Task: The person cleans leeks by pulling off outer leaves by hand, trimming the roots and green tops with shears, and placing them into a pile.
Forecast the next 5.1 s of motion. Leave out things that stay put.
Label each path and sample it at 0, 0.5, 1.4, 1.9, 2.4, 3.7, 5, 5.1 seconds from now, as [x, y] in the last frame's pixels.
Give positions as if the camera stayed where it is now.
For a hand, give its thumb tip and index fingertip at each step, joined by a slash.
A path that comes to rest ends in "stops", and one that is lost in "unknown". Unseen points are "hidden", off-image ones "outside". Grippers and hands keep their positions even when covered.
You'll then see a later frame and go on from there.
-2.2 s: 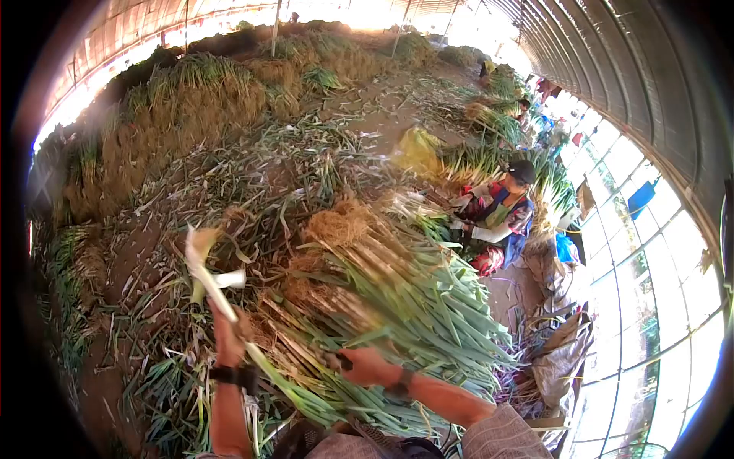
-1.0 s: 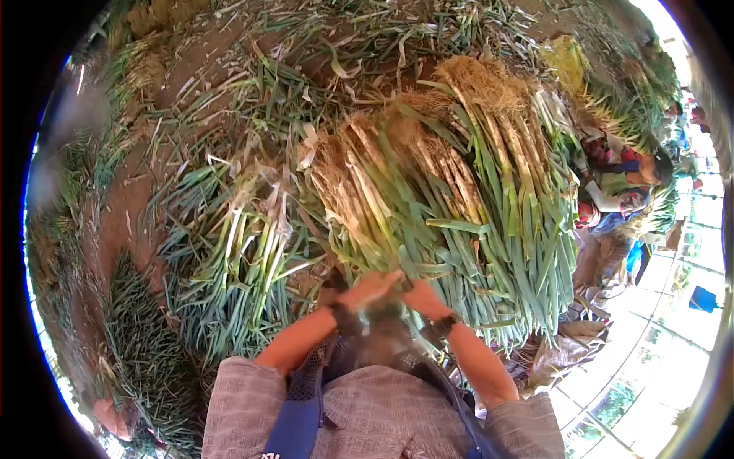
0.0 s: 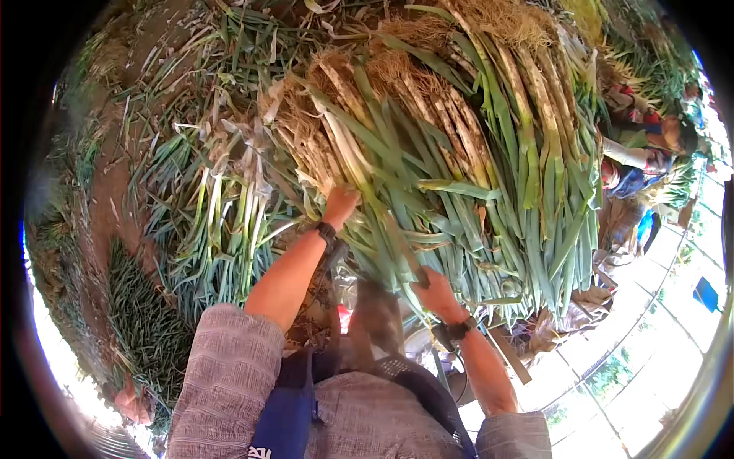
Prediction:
dark-handled metal trimming tool: [413, 264] [417, 264] [419, 262] [403, 223] [417, 233] [402, 247] [427, 254] [408, 256]
thick white-stemmed leek: [359, 178] [369, 184] [386, 205] [394, 214] [381, 217] [378, 279] hidden hidden
left hand: [363, 186]/[359, 187] [363, 167]/[353, 166] [372, 175]/[364, 174] [386, 190]/[383, 190] [371, 193]/[363, 189] [330, 178]/[363, 191] [294, 203]/[295, 209] [319, 203]/[314, 203]
right hand: [414, 280]/[419, 271] [416, 282]/[421, 272] [421, 277]/[424, 264] [416, 233]/[417, 219] [419, 247]/[423, 230] [403, 256]/[408, 234] [431, 271]/[433, 258] [414, 272]/[416, 259]

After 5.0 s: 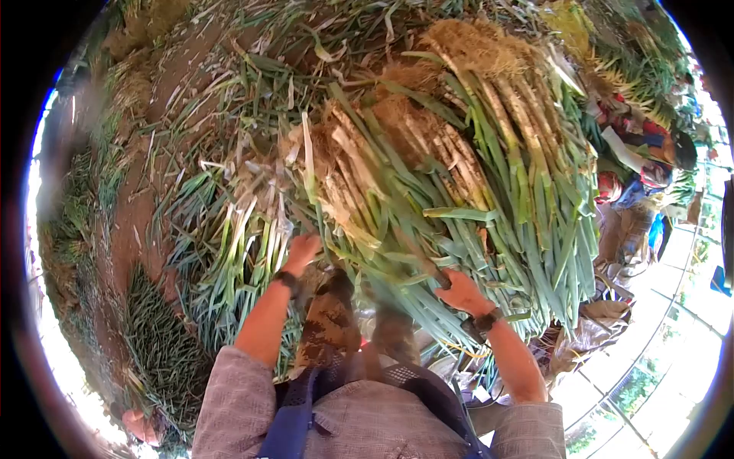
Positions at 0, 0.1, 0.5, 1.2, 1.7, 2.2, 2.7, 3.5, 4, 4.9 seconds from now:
dark-handled metal trimming tool: [434, 273] [417, 276] [390, 273] [405, 287] [399, 289] [398, 267] [416, 184] [441, 259] [450, 263] [454, 312]
limp leek with ragged skin: hidden hidden [344, 233] [311, 145] [331, 184] [331, 184] [359, 133] hidden hidden hidden
leafy leek with bushy roots: hidden hidden hidden [349, 226] [349, 226] [359, 231] [358, 231] [382, 228] [363, 292] [329, 231]
left hand: [315, 233]/[316, 239] [337, 233]/[333, 235] [342, 212]/[325, 214] [265, 127]/[272, 121] [366, 247]/[362, 246] [354, 226]/[359, 233] [355, 225]/[353, 232] [384, 200]/[380, 183] [364, 224]/[371, 197] [345, 183]/[361, 191]
right hand: [438, 287]/[440, 277] [423, 290]/[425, 280] [393, 287]/[396, 277] [407, 293]/[412, 283] [407, 300]/[412, 290] [400, 275]/[402, 263] [393, 206]/[400, 205] [441, 273]/[447, 260] [444, 280]/[456, 260] [457, 327]/[463, 311]

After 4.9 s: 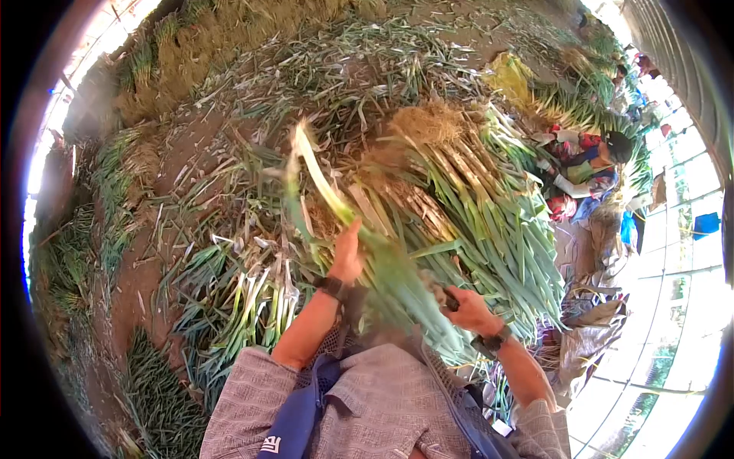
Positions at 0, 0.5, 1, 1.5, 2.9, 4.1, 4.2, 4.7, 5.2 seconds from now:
dark-handled metal trimming tool: [439, 293] [421, 280] [424, 273] [474, 267] [508, 298] [524, 289] [522, 281] [487, 230] [511, 264]
leafy leek with bushy roots: [356, 224] [332, 218] [274, 208] [177, 267] hidden hidden hidden hidden hidden
bunch of unpeeled leeks: [479, 201] [479, 201] [479, 201] [479, 201] [465, 232] [451, 239] [443, 245] [429, 242] [429, 242]
left hand: [356, 216]/[365, 222] [331, 204]/[343, 209] [267, 200]/[272, 199] [172, 250]/[169, 253] [470, 240]/[468, 236] [482, 250]/[475, 234] [474, 259]/[469, 242] [468, 214]/[461, 210] [475, 197]/[462, 194]
right hand: [443, 302]/[446, 292] [426, 288]/[427, 281] [423, 285]/[429, 276] [477, 284]/[487, 285] [507, 317]/[503, 312] [526, 302]/[523, 298] [523, 292]/[520, 288] [491, 235]/[494, 235] [511, 275]/[513, 273]

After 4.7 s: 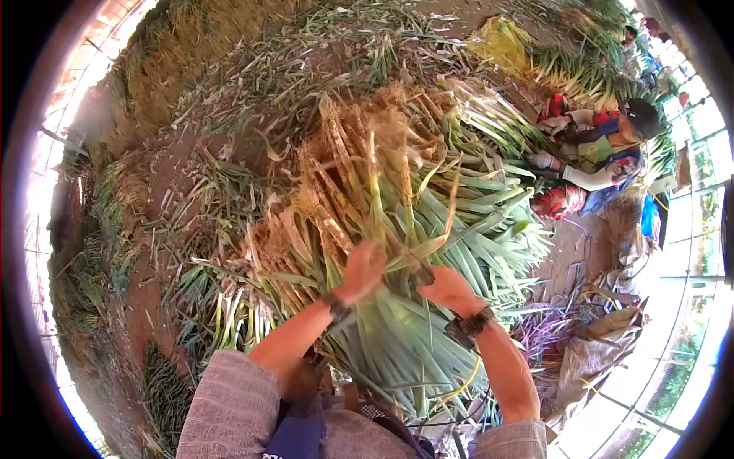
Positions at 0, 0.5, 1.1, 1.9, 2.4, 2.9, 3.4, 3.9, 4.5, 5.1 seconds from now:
dark-handled metal trimming tool: [419, 272] [454, 315] [424, 377] [396, 382] [384, 366] [387, 364] [392, 366] [392, 368] [398, 386] [370, 349]
long leek with brown skin: [409, 220] [405, 213] [375, 314] [320, 307] [306, 302] [305, 305] [311, 312] [310, 310] [310, 323] [305, 325]
left hand: [387, 253]/[383, 244] [418, 216]/[403, 211] [384, 321]/[381, 316] [310, 292]/[334, 293] [290, 286]/[318, 285] [292, 287]/[312, 289] [298, 288]/[311, 292] [296, 289]/[313, 296] [286, 296]/[310, 301] [288, 307]/[317, 309]
right hand: [421, 281]/[431, 277] [449, 334]/[459, 327] [417, 396]/[430, 386] [397, 395]/[406, 386] [386, 378]/[398, 370] [390, 373]/[395, 362] [397, 375]/[401, 365] [398, 377]/[402, 366] [398, 392]/[410, 385] [368, 361]/[377, 347]

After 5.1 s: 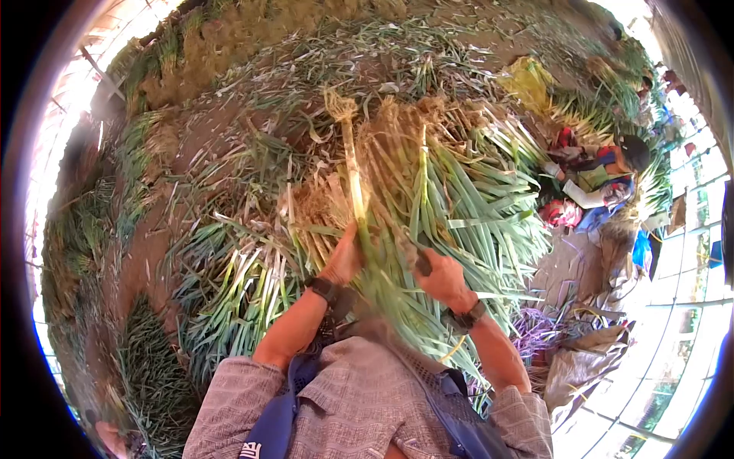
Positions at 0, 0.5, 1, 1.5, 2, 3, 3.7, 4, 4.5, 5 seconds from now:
dark-handled metal trimming tool: [415, 257] [424, 306] [413, 289] [412, 287] [396, 289] [422, 285] [410, 257] [404, 249] [392, 244] [395, 256]
long leek with brown skin: [364, 232] [357, 235] [360, 236] [358, 235] [362, 233] [376, 241] [367, 246] [369, 255] [363, 262] [360, 262]
left hand: [352, 215]/[374, 224] [342, 213]/[357, 215] [348, 221]/[360, 221] [347, 222]/[358, 223] [346, 222]/[350, 219] [375, 212]/[377, 213] [365, 231]/[367, 226] [363, 238]/[366, 233] [351, 242]/[355, 238] [348, 249]/[353, 245]
right hand: [413, 266]/[420, 258] [427, 316]/[432, 310] [415, 300]/[422, 292] [413, 299]/[417, 288] [392, 297]/[397, 289] [415, 301]/[422, 294] [411, 267]/[419, 259] [405, 259]/[413, 249] [395, 254]/[401, 244] [398, 262]/[403, 251]

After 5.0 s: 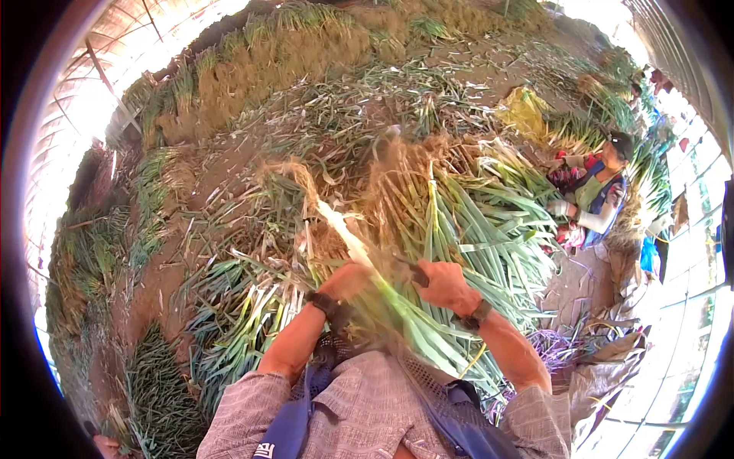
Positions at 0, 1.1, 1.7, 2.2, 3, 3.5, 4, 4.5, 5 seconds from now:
dark-handled metal trimming tool: [413, 272] [424, 299] [399, 265] [389, 256] [411, 280] [390, 266] [437, 269] [466, 238] [458, 285]
long leek with brown skin: [380, 283] [385, 273] [378, 274] [375, 273] [360, 274] [378, 287] [349, 264] [155, 250] hidden
left hand: [368, 272]/[373, 269] [379, 244]/[377, 245] [373, 249]/[368, 256] [368, 250]/[369, 252] [334, 237]/[344, 238] [365, 244]/[372, 256] [315, 222]/[325, 230] [149, 200]/[147, 202] [338, 220]/[333, 225]
right hand: [416, 276]/[420, 267] [428, 306]/[433, 299] [403, 270]/[406, 262] [391, 264]/[398, 256] [412, 286]/[418, 279] [392, 273]/[398, 264] [433, 279]/[439, 278] [461, 262]/[468, 267] [457, 302]/[467, 306]

